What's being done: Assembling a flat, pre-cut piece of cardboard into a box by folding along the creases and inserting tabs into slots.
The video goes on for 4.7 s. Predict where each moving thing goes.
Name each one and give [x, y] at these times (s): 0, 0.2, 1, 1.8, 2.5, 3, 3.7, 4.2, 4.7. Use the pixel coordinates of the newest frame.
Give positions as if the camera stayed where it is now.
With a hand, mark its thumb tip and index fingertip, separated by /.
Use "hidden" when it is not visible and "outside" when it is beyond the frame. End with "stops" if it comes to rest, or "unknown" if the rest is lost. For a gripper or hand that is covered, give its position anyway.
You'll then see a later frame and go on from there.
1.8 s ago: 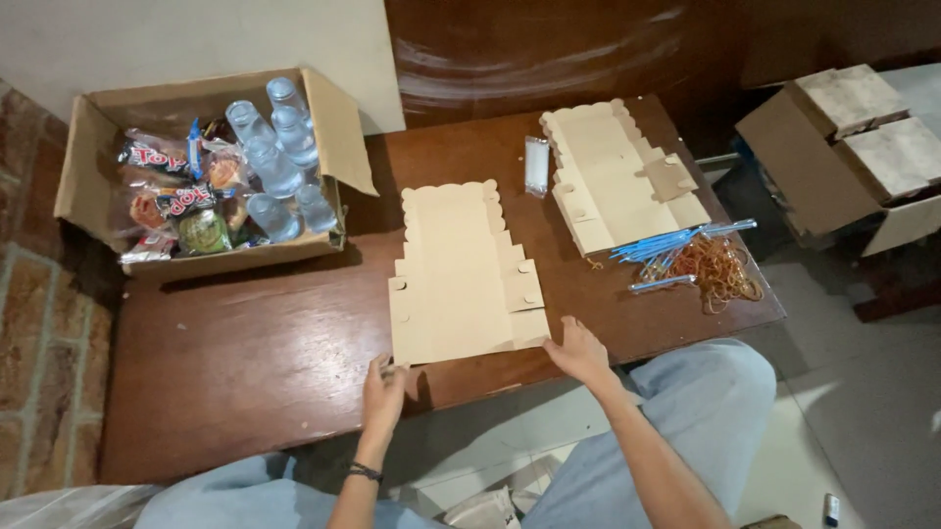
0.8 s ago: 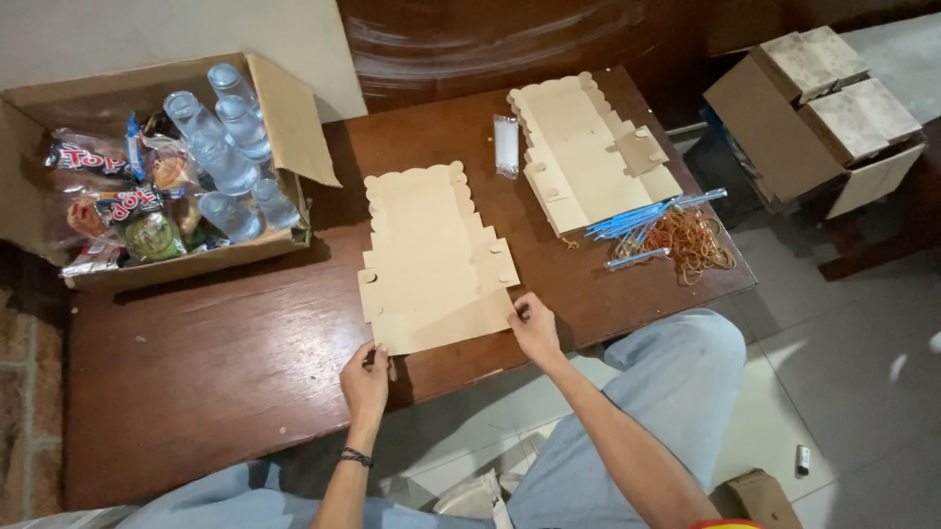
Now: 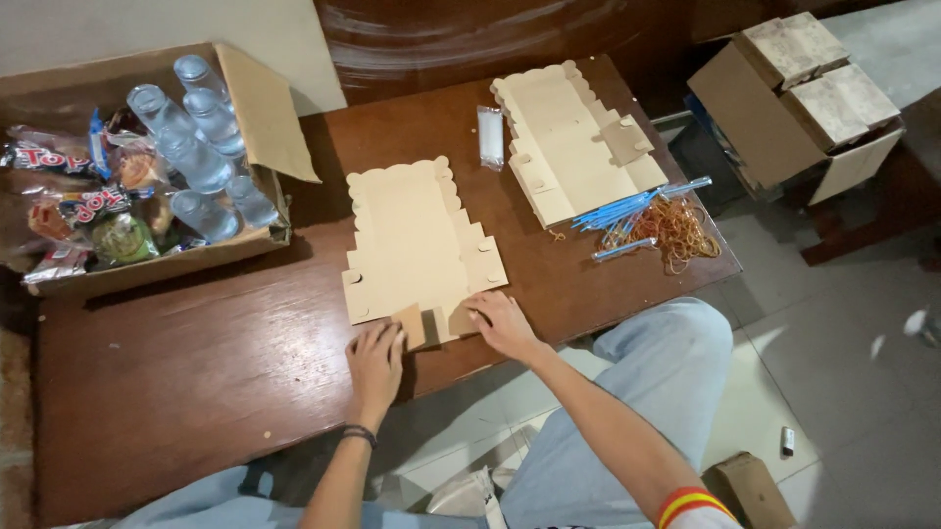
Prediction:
left hand: [402, 334]/[400, 327] [394, 321]/[397, 319] [398, 322]/[393, 318] [400, 338]/[395, 317] [402, 344]/[392, 318] [390, 365]/[329, 328] [410, 351]/[353, 302] stops
right hand: [471, 316]/[462, 306] [471, 301]/[467, 297] [467, 307]/[462, 300] [472, 320]/[464, 301] [475, 327]/[466, 308] [471, 319]/[501, 279] [470, 319]/[481, 280] [462, 325]/[469, 286] [463, 326]/[460, 285]

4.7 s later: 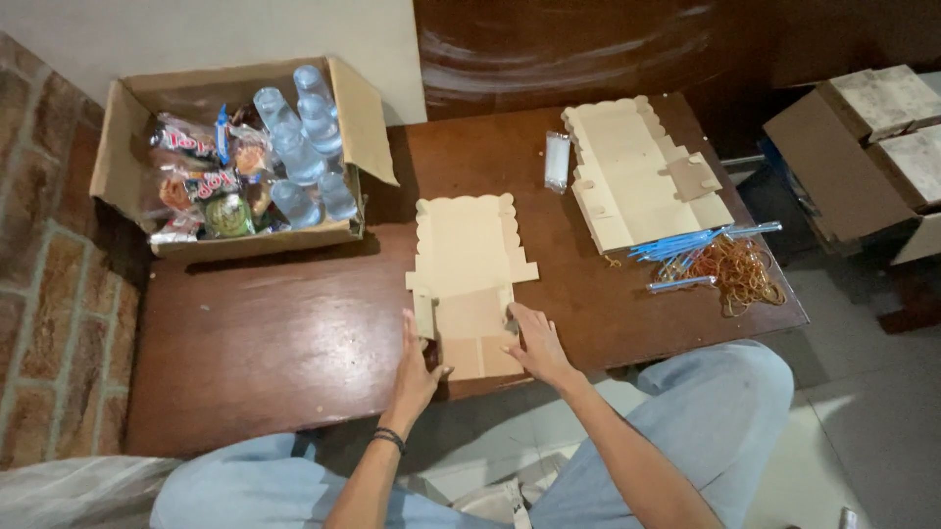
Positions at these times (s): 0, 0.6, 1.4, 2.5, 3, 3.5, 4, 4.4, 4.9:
left hand: [449, 369]/[408, 311] [452, 374]/[423, 313] [425, 358]/[432, 294] [446, 373]/[434, 308] [448, 365]/[435, 326] [444, 372]/[434, 337] [442, 349]/[440, 347] [433, 339]/[422, 319] [433, 338]/[385, 306]
right hand: [506, 350]/[508, 309] [493, 353]/[489, 297] [490, 354]/[486, 288] [493, 355]/[493, 304] [490, 349]/[497, 321] [491, 355]/[498, 336] [496, 338]/[499, 332] [495, 328]/[504, 328] [493, 331]/[532, 285]

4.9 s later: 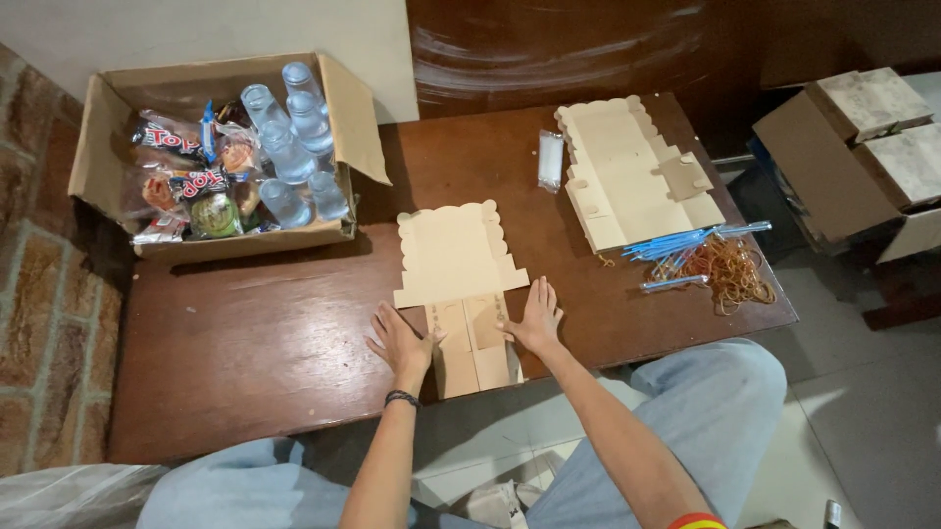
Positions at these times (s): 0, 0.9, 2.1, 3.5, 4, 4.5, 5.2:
flat die-cut cardboard box blank: [463, 298] [465, 300] [467, 300] [462, 288] [461, 288] [460, 288] [464, 325]
left hand: [435, 336]/[386, 304] [446, 335]/[424, 282] [434, 329]/[431, 282] [441, 326]/[432, 298] [439, 328]/[430, 298] [436, 328]/[431, 303] [433, 330]/[436, 320]
right hand: [495, 328]/[534, 281] [493, 328]/[492, 271] [498, 323]/[493, 274] [516, 321]/[504, 301] [496, 351]/[508, 306] [500, 343]/[503, 304] [497, 373]/[493, 358]

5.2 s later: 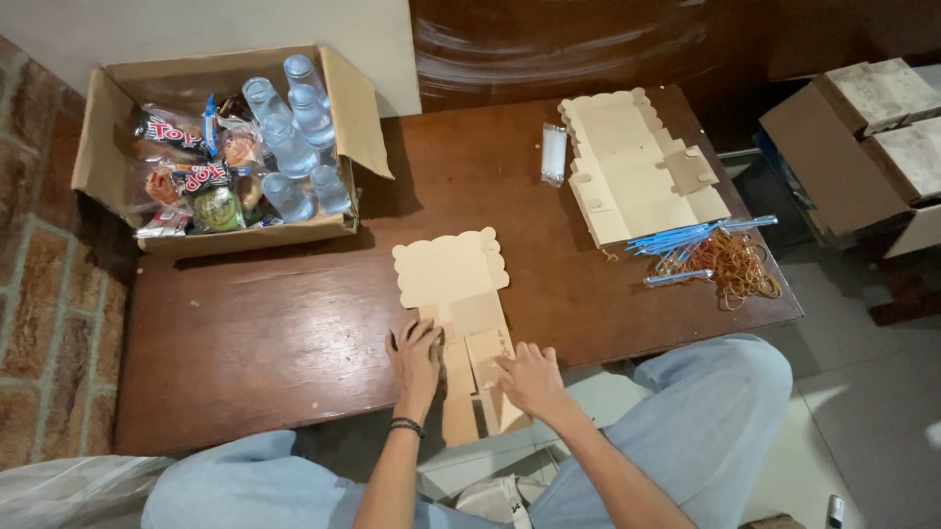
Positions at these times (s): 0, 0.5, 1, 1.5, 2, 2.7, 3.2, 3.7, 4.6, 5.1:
left hand: [438, 338]/[440, 327] [440, 338]/[403, 300] [435, 339]/[401, 298] [443, 345]/[403, 287] [427, 339]/[423, 278] [424, 337]/[423, 271] [422, 338]/[422, 270] [423, 335]/[423, 283] [419, 331]/[422, 298] [425, 332]/[421, 299]
right hand: [503, 382]/[499, 366] [487, 327]/[507, 287] [491, 321]/[496, 295] [483, 333]/[508, 273] [488, 335]/[487, 262] [486, 337]/[482, 259] [486, 337]/[480, 262] [486, 329]/[484, 272] [487, 321]/[490, 286] [488, 302]/[494, 274]

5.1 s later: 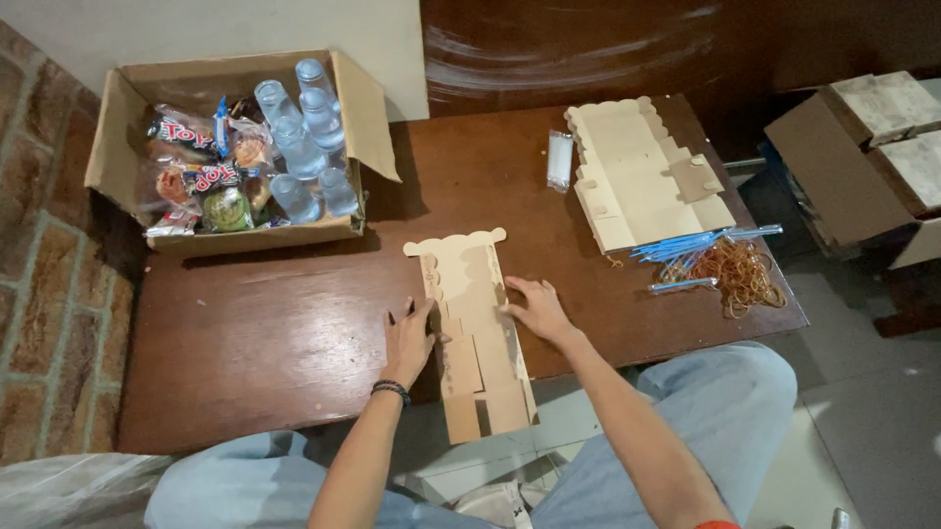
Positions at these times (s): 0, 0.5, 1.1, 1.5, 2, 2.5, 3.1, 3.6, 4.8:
left hand: [435, 335]/[431, 302] [421, 377]/[410, 334] [440, 430]/[451, 410] [451, 424]/[466, 391] [439, 422]/[457, 393] [441, 433]/[462, 386] [438, 427]/[457, 382] [449, 437]/[457, 384] [446, 406]/[456, 390]
right hand: [498, 307]/[504, 279] [523, 419]/[516, 361] [514, 419]/[505, 399] [502, 433]/[490, 390] [511, 423]/[499, 374] [507, 429]/[484, 386] [514, 419]/[505, 363] [524, 411]/[518, 370] [528, 391]/[519, 379]

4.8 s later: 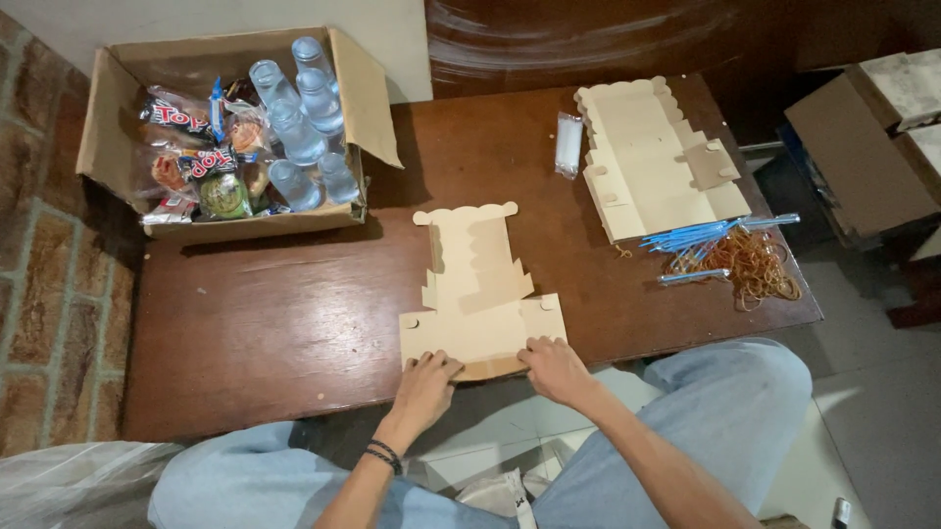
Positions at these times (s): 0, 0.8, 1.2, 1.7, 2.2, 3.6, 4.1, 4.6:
left hand: [450, 384]/[460, 369] [449, 375]/[462, 368] [453, 356]/[444, 348] [443, 361]/[448, 345] [437, 358]/[451, 344] [447, 362]/[451, 344] stops
right hand: [532, 370]/[523, 359] [530, 367]/[519, 359] [516, 353]/[527, 337] [512, 348]/[503, 334] [460, 398]/[448, 363] [531, 394]/[528, 361] [515, 367]/[516, 337] [467, 316]/[477, 282]

